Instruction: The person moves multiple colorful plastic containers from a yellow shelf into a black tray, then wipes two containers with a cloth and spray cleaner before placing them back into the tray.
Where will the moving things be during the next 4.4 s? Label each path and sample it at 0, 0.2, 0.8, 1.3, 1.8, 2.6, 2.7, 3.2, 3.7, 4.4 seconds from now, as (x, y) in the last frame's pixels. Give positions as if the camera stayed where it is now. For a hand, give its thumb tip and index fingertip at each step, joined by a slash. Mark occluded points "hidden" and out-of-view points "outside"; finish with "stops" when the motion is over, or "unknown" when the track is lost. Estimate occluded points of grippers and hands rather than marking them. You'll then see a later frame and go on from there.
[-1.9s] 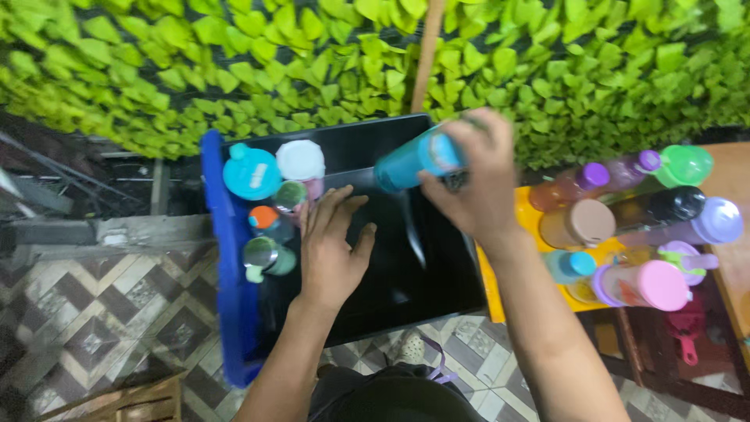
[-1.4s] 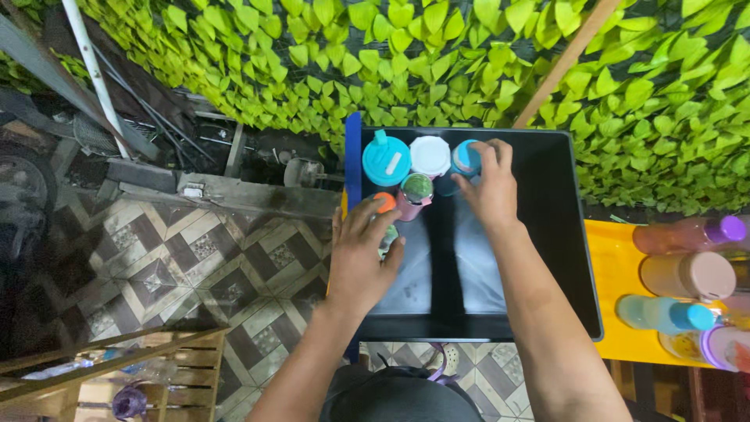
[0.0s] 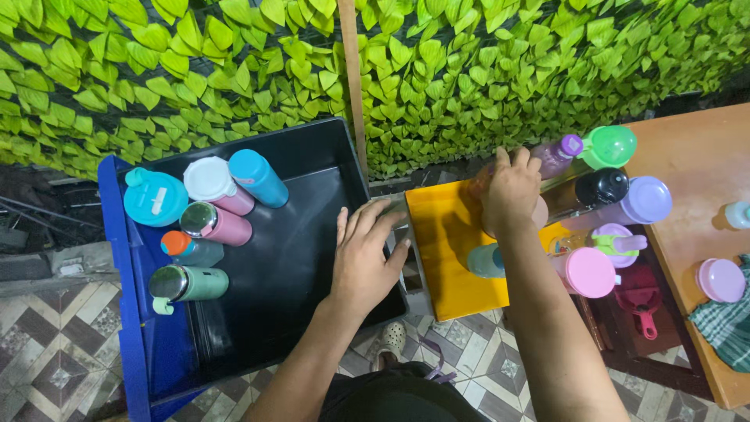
purple bottle with round cap: (483, 183) (480, 167) (311, 188) (302, 183) (310, 178) stops
tall translucent purple bottle: (554, 156) (554, 156) (554, 156) (554, 156) (554, 156) (501, 164) (488, 152) (298, 217) (268, 221) (269, 217)
left hand: (406, 244)/(400, 215) (389, 242)/(383, 215) (246, 269)/(228, 242) (248, 278)/(230, 252) (384, 251)/(381, 222) (437, 233)/(434, 205) (424, 232)/(419, 204) (254, 245)/(237, 222) (207, 277)/(190, 254) (309, 267)/(306, 244)
right hand: (488, 190)/(501, 152) (481, 166)/(503, 136) (318, 193)/(308, 162) (307, 194)/(297, 152) (472, 155)/(504, 108) (505, 156)/(507, 136) (498, 148)/(504, 119) (304, 218)/(284, 177) (270, 226)/(250, 196) (411, 233)/(420, 206)

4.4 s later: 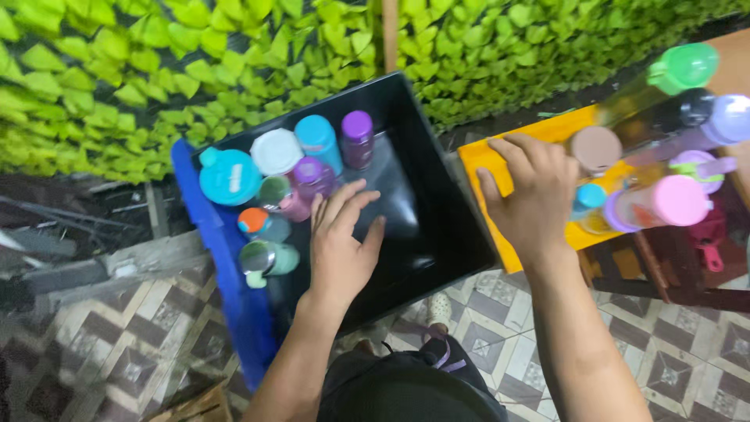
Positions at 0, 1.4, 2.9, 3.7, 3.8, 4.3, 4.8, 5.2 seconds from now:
small translucent blue bottle: (586, 199) (339, 237) (311, 239) stops
mug with pink lid: (664, 203) (664, 203) (655, 192) (611, 182) (533, 196) (390, 191) (377, 177) (373, 181)
left hand: (379, 220)/(374, 196) (286, 267)/(267, 245) (534, 250)/(535, 223) (507, 248)/(504, 219) (475, 250)/(467, 218) (364, 273)/(350, 250) (352, 283)/(339, 262) (356, 278)/(344, 257)
right hand: (480, 173)/(490, 141) (351, 248)/(340, 215) (644, 217)/(684, 161) (616, 211)/(666, 146) (551, 230)/(574, 160) (399, 209)/(381, 167) (376, 198)/(382, 154) (376, 209)/(375, 165)

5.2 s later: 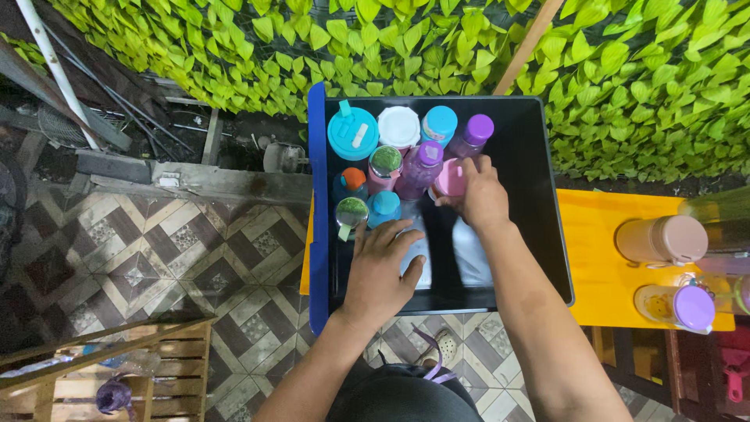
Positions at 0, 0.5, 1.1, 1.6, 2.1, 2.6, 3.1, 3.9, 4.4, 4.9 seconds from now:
mug with purple lid: (676, 306) (676, 306) (676, 306) (676, 306) (662, 299) (705, 246) (479, 171) (471, 177) (471, 170) (471, 170)
left hand: (420, 261)/(419, 236) (424, 260)/(422, 234) (439, 258)/(439, 233) (574, 294)/(584, 271) (629, 324)/(639, 302) (548, 287)/(557, 260) (426, 263)/(425, 239) (430, 260)/(431, 234) (485, 277)/(492, 252) (601, 302)/(608, 276)
right hand: (440, 208)/(458, 167) (447, 201)/(451, 173) (462, 198)/(469, 165) (660, 275)/(713, 263) (628, 302)/(680, 290) (647, 265)/outside (475, 197)/(495, 141) (462, 193)/(494, 175) (572, 225)/(605, 207) (615, 262)/(686, 234)

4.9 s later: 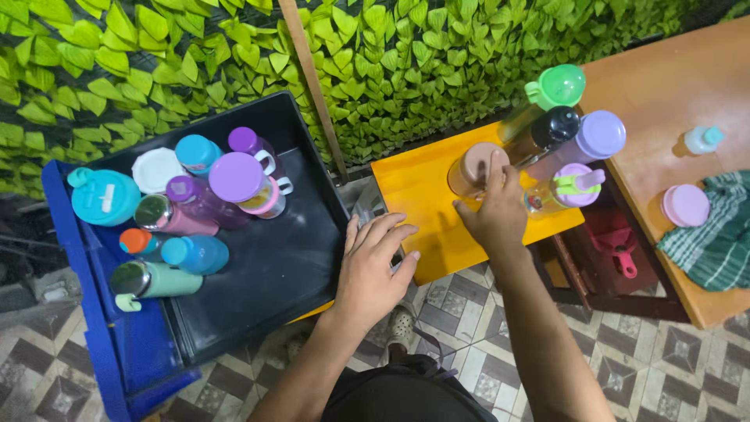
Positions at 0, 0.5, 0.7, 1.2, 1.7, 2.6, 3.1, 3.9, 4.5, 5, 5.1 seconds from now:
beige tumbler: (478, 169) (478, 171) (478, 176) (391, 179) (267, 254) (260, 239) stops
left hand: (414, 256)/(410, 230) (412, 250)/(405, 226) (409, 253)/(402, 231) (302, 267)/(291, 248) (183, 289)/(163, 270) (201, 298)/(189, 279) (313, 270)/(307, 248) (487, 219)/(488, 200) (481, 208)/(481, 188) (451, 205)/(448, 185) (432, 209)/(430, 189)
right hand: (457, 203)/(497, 155) (458, 189)/(490, 172) (467, 193)/(492, 160) (402, 214)/(436, 130) (284, 282)/(263, 227) (285, 272)/(283, 238) (398, 217)/(409, 198) (540, 172)/(582, 107) (531, 171)/(554, 119) (525, 164)/(571, 102) (529, 151)/(593, 88)

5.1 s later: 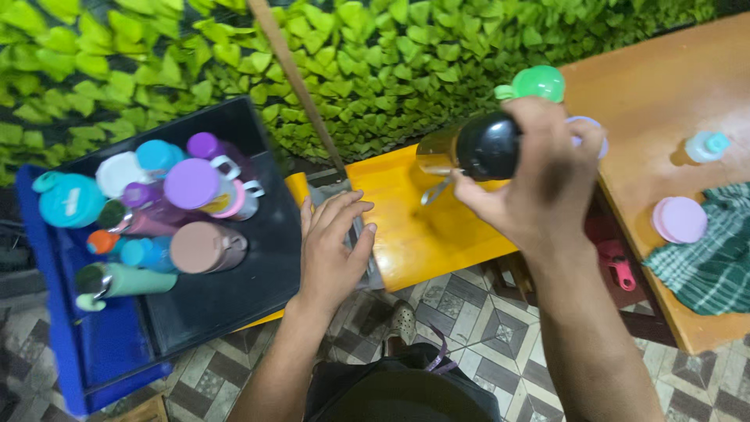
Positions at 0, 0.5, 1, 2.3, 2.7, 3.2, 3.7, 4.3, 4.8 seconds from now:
black bottle: (472, 148) (202, 298) (143, 332) (126, 327) stops
sipper bottle with lilac and green lid: (524, 214) (524, 214) (524, 214) (524, 214) (540, 200) (518, 209) (286, 252) (217, 312) (187, 315)
left hand: (371, 229)/(368, 208) (168, 296)/(154, 282) (122, 333)/(107, 317) (392, 261)/(387, 239) (508, 235)/(494, 199) (504, 229)/(490, 197) (256, 286)/(234, 248) (166, 321)/(134, 298) (151, 327)/(114, 313)
right hand: (458, 173)/(510, 111) (219, 319)/(186, 256) (168, 356)/(117, 314) (530, 208)/(580, 183) (538, 221)/(579, 184) (504, 226)/(545, 181) (286, 297)/(277, 218) (231, 333)/(212, 289) (221, 327)/(193, 273)

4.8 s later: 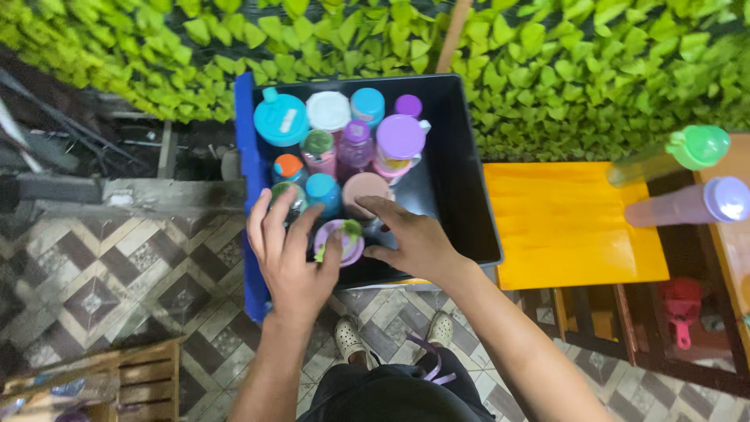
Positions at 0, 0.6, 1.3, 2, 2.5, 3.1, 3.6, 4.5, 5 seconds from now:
tall lavender tumbler: (697, 205) (697, 205) (672, 202) (583, 185) (422, 176) (415, 178) stops
left hand: (334, 234)/(319, 209) (568, 230)/(579, 206) (608, 227)/(616, 203) (447, 224)/(444, 203) (396, 235)/(388, 212) (435, 227)/(430, 205) (565, 215)/(570, 197) (588, 207)/(591, 184) (473, 191)/(467, 145)
right hand: (368, 257)/(362, 199) (665, 195)/(739, 165) (663, 209)/(712, 177) (574, 209)/(638, 144) (419, 201)/(421, 148) (422, 215)/(411, 152) (664, 153)/(744, 114) (665, 165)/(725, 126) (640, 181)/outside

